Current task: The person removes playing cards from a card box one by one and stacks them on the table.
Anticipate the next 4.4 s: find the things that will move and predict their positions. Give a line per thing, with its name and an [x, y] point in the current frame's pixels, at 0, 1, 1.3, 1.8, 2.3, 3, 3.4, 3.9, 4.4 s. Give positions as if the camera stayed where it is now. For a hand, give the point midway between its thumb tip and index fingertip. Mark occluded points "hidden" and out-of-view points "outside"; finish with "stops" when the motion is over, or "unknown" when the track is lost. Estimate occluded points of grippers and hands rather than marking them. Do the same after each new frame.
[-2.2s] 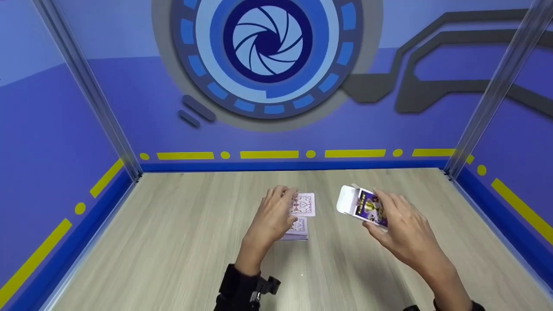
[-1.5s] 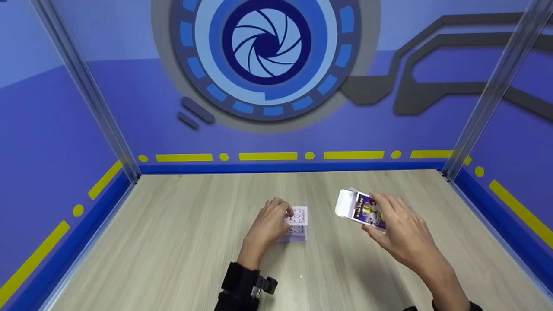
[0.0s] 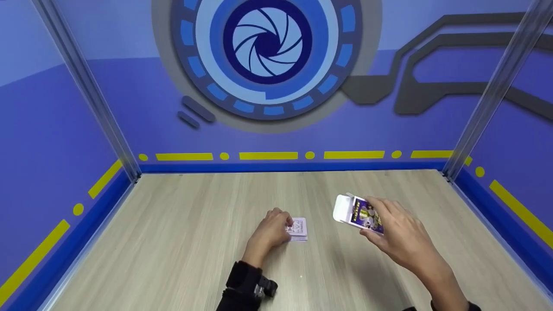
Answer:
purple card box: [366, 215] [364, 217] [360, 219] [354, 225] [351, 227] [350, 228] [350, 227] [358, 222] [357, 223]
left hand: [291, 235] [315, 206] [329, 211] [335, 220] [333, 223] [331, 225] [331, 223] [325, 212] [328, 226]
right hand: [365, 218] [364, 220] [360, 224] [353, 230] [349, 232] [348, 234] [349, 232] [355, 227] [354, 228]

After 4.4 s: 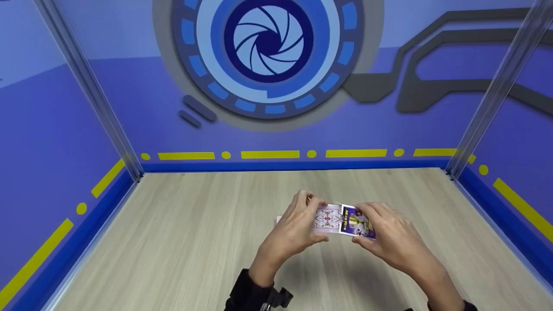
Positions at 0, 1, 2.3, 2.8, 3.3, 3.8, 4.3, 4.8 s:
purple card box: [359, 222] [365, 214] [367, 213] [365, 215] [365, 215] [367, 214] [381, 203] [366, 210]
playing card: [324, 218] [313, 205] [296, 218] [295, 224] [295, 225] [295, 225] [288, 226] [288, 226]
left hand: [330, 224] [313, 209] [295, 228] [294, 232] [295, 232] [298, 231] [290, 197] [315, 202]
right hand: [356, 227] [364, 219] [364, 217] [364, 219] [364, 219] [365, 218] [381, 209] [368, 214]

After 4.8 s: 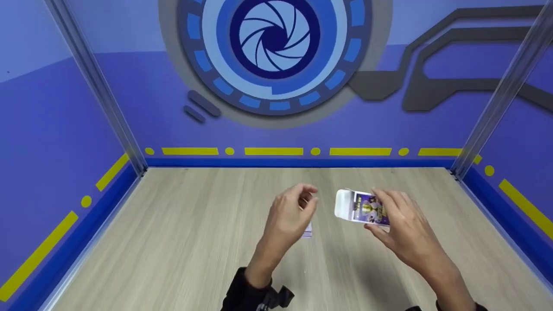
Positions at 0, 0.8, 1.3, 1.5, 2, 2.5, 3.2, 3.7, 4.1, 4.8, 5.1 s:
purple card box: [370, 208] [358, 219] [357, 221] [357, 220] [364, 218] [363, 219] [374, 218] stops
playing card: hidden hidden hidden [338, 218] [335, 212] [334, 217] [315, 208] [302, 214] [301, 216] [300, 220] [301, 221]
left hand: [319, 199] [337, 216] [337, 221] [336, 220] [332, 207] [337, 222] [310, 210] [300, 219] [296, 225] stops
right hand: [372, 213] [357, 224] [355, 225] [356, 226] [361, 223] [361, 225] [375, 223] stops

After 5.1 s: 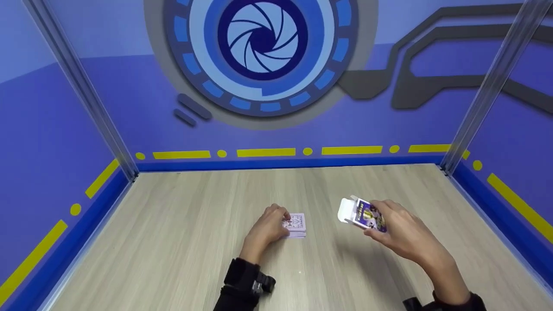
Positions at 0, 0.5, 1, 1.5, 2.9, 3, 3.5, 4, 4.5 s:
purple card box: [370, 216] [371, 215] [368, 215] [357, 218] [351, 223] [352, 222] [359, 215] [357, 216] [362, 212]
playing card: hidden hidden hidden hidden hidden [329, 221] [324, 212] [319, 214] [304, 202]
left hand: [291, 229] [294, 216] [326, 210] [336, 217] [331, 221] [329, 220] [321, 210] [322, 220] [305, 203]
right hand: [370, 220] [371, 220] [368, 221] [357, 223] [350, 227] [351, 227] [357, 220] [355, 221] [362, 216]

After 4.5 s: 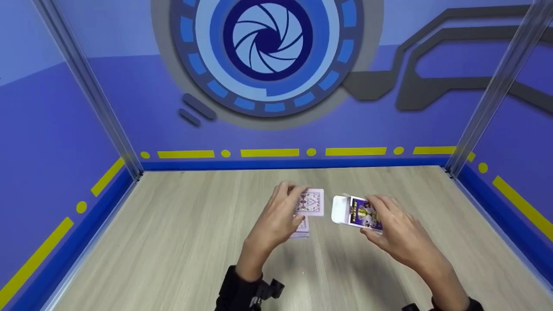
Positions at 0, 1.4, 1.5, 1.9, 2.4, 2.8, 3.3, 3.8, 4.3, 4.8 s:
playing card: [308, 202] [295, 219] [294, 220] [294, 222] [293, 223] stops
left hand: [308, 204] [293, 227] [293, 228] [294, 230] [294, 232] [294, 213] [323, 202] [339, 213] [340, 217] [339, 218]
right hand: [366, 218] [368, 218] [368, 218] [367, 218] [367, 218] [370, 216] [368, 213] [360, 219] [357, 223] [356, 224]

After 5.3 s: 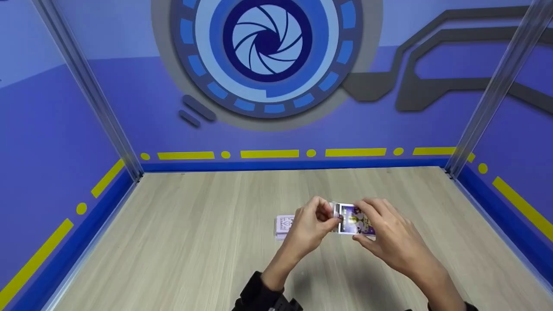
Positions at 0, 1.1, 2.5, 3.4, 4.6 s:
purple card box: [357, 219] [359, 218] [370, 209] stops
playing card: hidden [327, 215] [294, 201] [293, 219] [293, 224]
left hand: [337, 220] [335, 220] [293, 205] [292, 228] [290, 233]
right hand: [356, 225] [358, 224] [371, 214] [368, 216] [366, 216]

